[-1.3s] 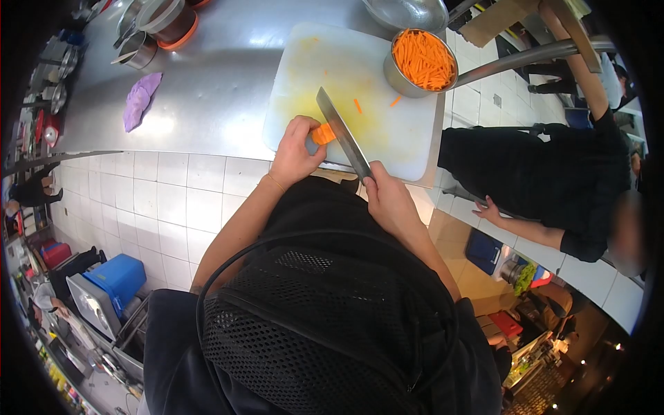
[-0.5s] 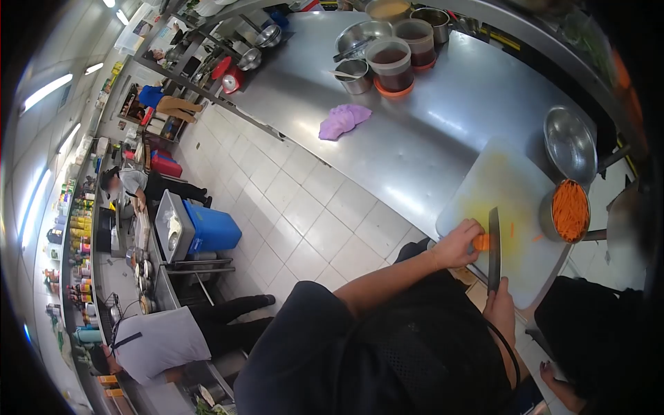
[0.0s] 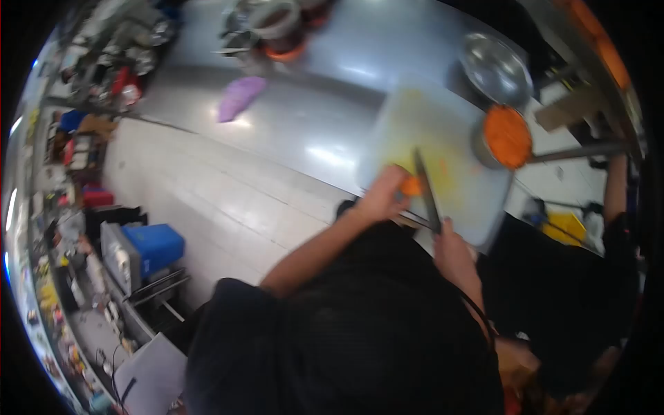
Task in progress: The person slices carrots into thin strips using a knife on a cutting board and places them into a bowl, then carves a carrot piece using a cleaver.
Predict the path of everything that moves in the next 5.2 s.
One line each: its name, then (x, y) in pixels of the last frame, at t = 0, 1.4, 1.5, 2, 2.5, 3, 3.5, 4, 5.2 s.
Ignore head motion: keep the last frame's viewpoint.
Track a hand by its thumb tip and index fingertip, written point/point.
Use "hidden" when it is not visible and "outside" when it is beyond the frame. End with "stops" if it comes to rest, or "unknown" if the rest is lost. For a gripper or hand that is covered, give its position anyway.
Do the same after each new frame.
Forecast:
steel cleaver: (426, 191) (426, 171) (442, 178) (439, 194) (439, 196) (438, 195) (439, 203) hidden (434, 176)
right hand: (439, 236)/(444, 219) (434, 210)/(439, 207) (445, 211)/(446, 211) (443, 220)/(439, 222) (443, 222)/(437, 221) (442, 223)/(438, 221) (443, 232)/(439, 232) unknown

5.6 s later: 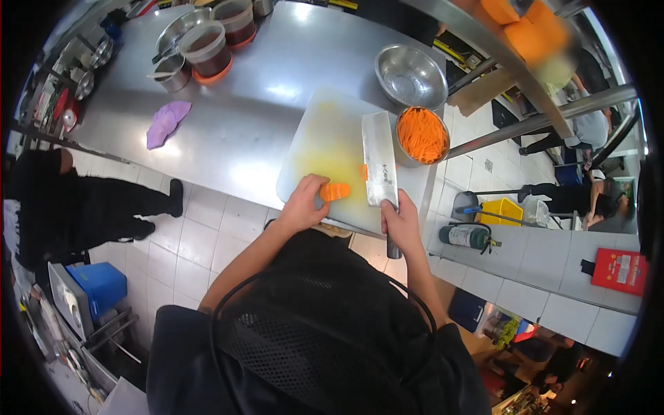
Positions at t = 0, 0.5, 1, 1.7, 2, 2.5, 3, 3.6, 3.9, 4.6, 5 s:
steel cleaver: (381, 163) (437, 142) (446, 141) (419, 134) (412, 132) (448, 142) (437, 173) (367, 172) (362, 163) stops
left hand: (327, 200)/(326, 179) (419, 190)/(428, 150) (395, 173)/(398, 146) (369, 177)/(368, 175) (374, 178)/(371, 175) (402, 152)/(402, 150) (382, 136)/(385, 130) (291, 231)/(322, 223) (306, 271)/(299, 263) (250, 293)/(253, 296) (261, 301)/(258, 298)
right hand: (384, 199)/(383, 196) (429, 183)/(432, 166) (438, 183)/(440, 171) (417, 180)/(417, 164) (410, 181)/(410, 167) (435, 194)/(441, 177) (425, 225)/(435, 206) (388, 219)/(385, 197) (361, 243)/(356, 233) (279, 247)/(292, 247) (295, 261)/(305, 250)

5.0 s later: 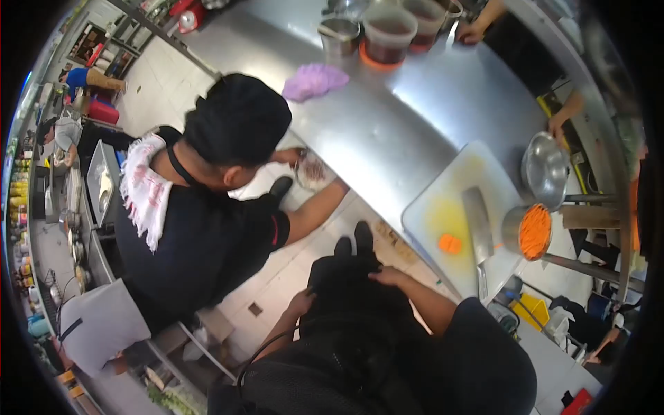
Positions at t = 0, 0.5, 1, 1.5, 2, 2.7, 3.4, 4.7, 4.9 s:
steel cleaver: (478, 230) (478, 230) (478, 230) (478, 230) (478, 230) (478, 232) (478, 236) (480, 232) (476, 250)
carrot chunk: (449, 244) (449, 244) (449, 244) (449, 244) (449, 239) (449, 232) (449, 227) (455, 242) (461, 244)
left hand: (315, 291)/(311, 285) (328, 263)/(324, 261) (341, 250)/(339, 248) (350, 239)/(349, 237) (380, 234)/(376, 234) (446, 238)/(453, 222) (450, 214)/(452, 205) (449, 249)/(455, 233) (455, 250)/(463, 237)
right hand: (367, 272)/(378, 265) (371, 232)/(370, 224) (411, 177)/(413, 166) (414, 177)/(417, 169) (443, 186)/(443, 181) (482, 278)/(488, 268) (498, 260)/(499, 256) (477, 269)/(487, 256) (474, 284)/(477, 277)

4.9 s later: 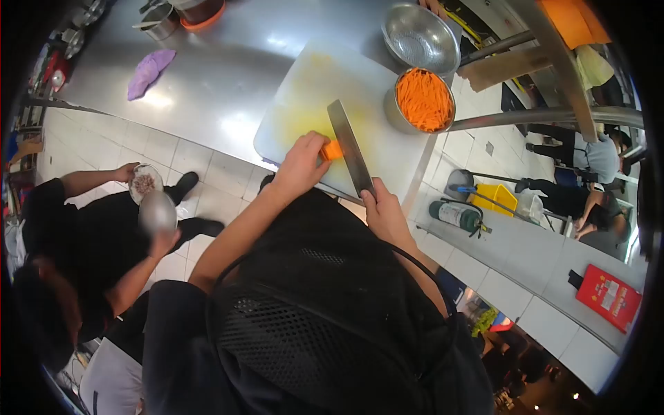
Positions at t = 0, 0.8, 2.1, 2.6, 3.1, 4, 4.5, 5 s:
steel cleaver: (351, 149) (345, 154) (364, 166) (358, 151) (396, 142) (348, 155) (368, 164) (360, 166)
left hand: (327, 159)/(326, 141) (325, 156)/(328, 143) (330, 160)/(342, 142) (329, 159)/(341, 136) (339, 159)/(342, 123) (332, 162)/(333, 148) stops
right hand: (365, 189)/(369, 179) (362, 194)/(366, 186) (376, 194)/(370, 194) (371, 179)/(366, 178) (401, 188)/(407, 184) (372, 199)/(376, 190) (389, 201)/(392, 192) (381, 206)/(384, 198)

